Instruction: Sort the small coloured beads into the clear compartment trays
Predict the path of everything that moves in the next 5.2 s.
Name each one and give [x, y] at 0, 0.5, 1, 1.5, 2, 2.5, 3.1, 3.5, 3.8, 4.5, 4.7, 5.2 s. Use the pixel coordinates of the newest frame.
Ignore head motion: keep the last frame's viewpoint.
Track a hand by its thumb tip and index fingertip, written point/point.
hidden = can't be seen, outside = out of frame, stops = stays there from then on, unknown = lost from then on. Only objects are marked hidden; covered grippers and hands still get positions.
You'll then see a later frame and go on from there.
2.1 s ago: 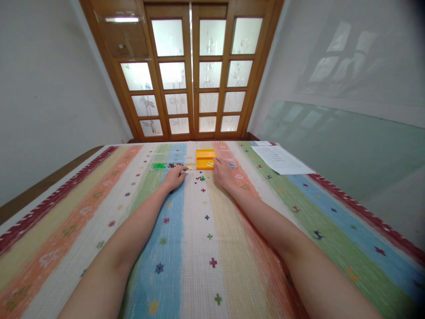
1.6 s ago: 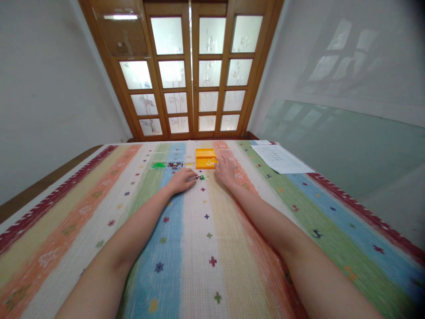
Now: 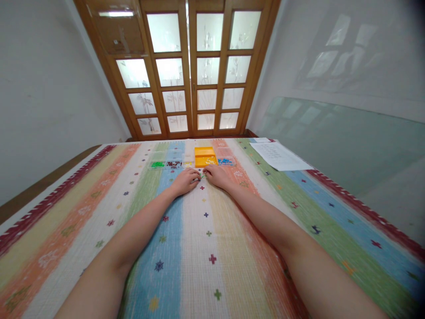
small green bead: hidden hidden hidden hidden [195, 179] [191, 172] [161, 163] hidden hidden hidden hidden hidden
small blue bead: hidden hidden hidden hidden hidden [203, 175] [207, 167] [211, 162] [225, 158] hidden hidden hidden
small green bead: hidden hidden hidden hidden hidden hidden hidden hidden hidden hidden [193, 177] [182, 168]
left hand: [198, 182]/[202, 181] [197, 180]/[200, 181] [187, 171]/[189, 171] [194, 178]/[199, 177] [195, 181]/[198, 182] [191, 174]/[192, 174] [164, 163]/[164, 162] [171, 165]/[172, 161] [183, 172]/[186, 171] [191, 179]/[195, 179] [191, 178]/[193, 178] [183, 170]/[184, 169]
right hand: [207, 172]/[203, 173] [206, 173]/[202, 175] [201, 179]/[199, 180] [207, 171]/[203, 171] [205, 182]/[204, 182] [204, 175]/[204, 176] [210, 169]/[208, 170] [214, 165]/[211, 164] [227, 159]/[224, 157] [204, 175]/[201, 175] [200, 181]/[198, 181] [197, 181]/[197, 184]

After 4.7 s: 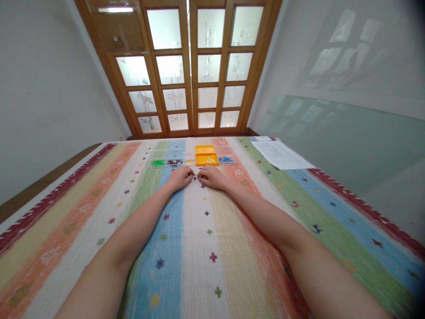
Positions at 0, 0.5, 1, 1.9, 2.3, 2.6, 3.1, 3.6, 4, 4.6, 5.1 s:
small green bead: [193, 175] [183, 167] [165, 161] [166, 160] [159, 161] hidden hidden hidden hidden hidden hidden
small white bead: hidden hidden [199, 173] [200, 172] [200, 172] [203, 168] [211, 157] hidden hidden hidden hidden
left hand: [192, 176]/[194, 176] [183, 169]/[185, 167] [167, 160]/[166, 159] [169, 158]/[167, 158] [158, 157]/[157, 156] [160, 159]/[158, 155] [189, 172]/[192, 172] [197, 178]/[202, 176] [197, 178]/[201, 177] [193, 176]/[198, 174] [192, 177]/[195, 178]
right hand: [200, 179]/[198, 180] [197, 180]/[198, 182] [202, 175]/[200, 177] [203, 175]/[200, 175] [203, 174]/[199, 175] [205, 169]/[201, 167] [211, 166]/[210, 156] [212, 166]/[209, 159] [212, 166]/[208, 162] [203, 175]/[200, 176] [200, 179]/[198, 179]

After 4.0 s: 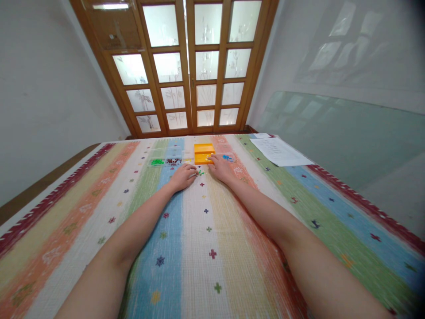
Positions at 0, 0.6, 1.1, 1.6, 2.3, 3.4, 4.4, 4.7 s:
small green bead: hidden hidden hidden [191, 171] [191, 171] [158, 161] hidden hidden
left hand: [196, 177]/[200, 176] [192, 174]/[197, 173] [191, 175]/[195, 176] [191, 175]/[193, 175] [190, 173]/[192, 174] [157, 158]/[153, 154] [189, 173]/[193, 173] [187, 173]/[191, 173]
right hand: [211, 164]/[207, 160] [203, 173]/[200, 174] [199, 177]/[197, 177] [200, 174]/[198, 175] [204, 168]/[201, 168] [207, 166]/[203, 166] [209, 165]/[205, 160] [209, 166]/[205, 161]

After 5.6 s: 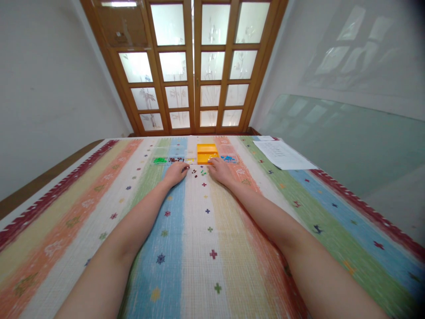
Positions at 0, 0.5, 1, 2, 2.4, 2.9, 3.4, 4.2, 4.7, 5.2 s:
small white bead: hidden hidden hidden hidden hidden hidden [205, 170] [209, 163] [212, 157] hidden
left hand: [187, 170]/[190, 169] [186, 171]/[188, 171] [183, 167]/[185, 168] [190, 170]/[193, 168] [194, 174]/[199, 173] [196, 176]/[200, 174] [196, 175]/[200, 173] [198, 177]/[203, 174] stops

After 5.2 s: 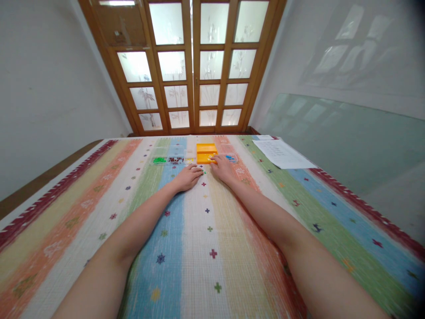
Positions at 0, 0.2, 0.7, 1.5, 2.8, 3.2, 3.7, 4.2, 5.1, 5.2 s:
small green bead: [201, 173] [197, 168] [162, 157] hidden hidden hidden hidden hidden hidden hidden
small dark red bead: hidden hidden hidden hidden hidden [192, 169] [191, 169] [188, 168] [175, 159] [175, 159]
left hand: [200, 177]/[206, 176] [196, 173]/[202, 170] [162, 158]/[165, 155] [191, 173]/[193, 174] [174, 160]/[174, 154] [190, 170]/[193, 170] [191, 173]/[194, 173] [188, 170]/[190, 171] [175, 159]/[177, 156] [175, 159]/[177, 155]
right hand: [213, 163]/[210, 160] [213, 163]/[210, 160] [212, 164]/[209, 161] [211, 165]/[208, 163] [210, 165]/[208, 165] [210, 165]/[208, 166] [210, 165]/[208, 166] [210, 166]/[208, 166] [207, 169]/[204, 170] [207, 170]/[204, 170]

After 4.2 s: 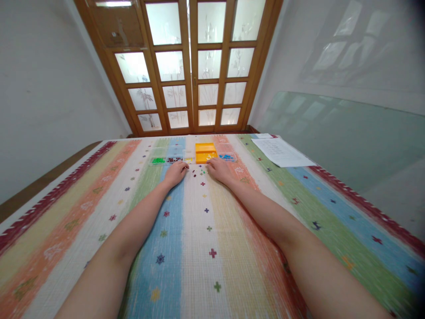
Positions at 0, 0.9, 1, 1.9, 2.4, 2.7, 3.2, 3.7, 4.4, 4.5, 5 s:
small dark red bead: [187, 167] [174, 159] [174, 159] hidden hidden hidden hidden hidden hidden hidden hidden
left hand: [187, 170]/[189, 171] [174, 159]/[176, 156] [174, 159]/[176, 155] [188, 169]/[191, 168] [190, 171]/[193, 171] [197, 177]/[201, 174] [200, 180]/[204, 173] [201, 177]/[206, 175] [200, 174]/[205, 175] stops
right hand: [209, 165]/[207, 165] [206, 169]/[203, 170] [206, 169]/[203, 170] [199, 176]/[194, 174] [205, 167]/[199, 162] [208, 164]/[204, 158] [209, 163]/[206, 159] [213, 160]/[210, 156] stops

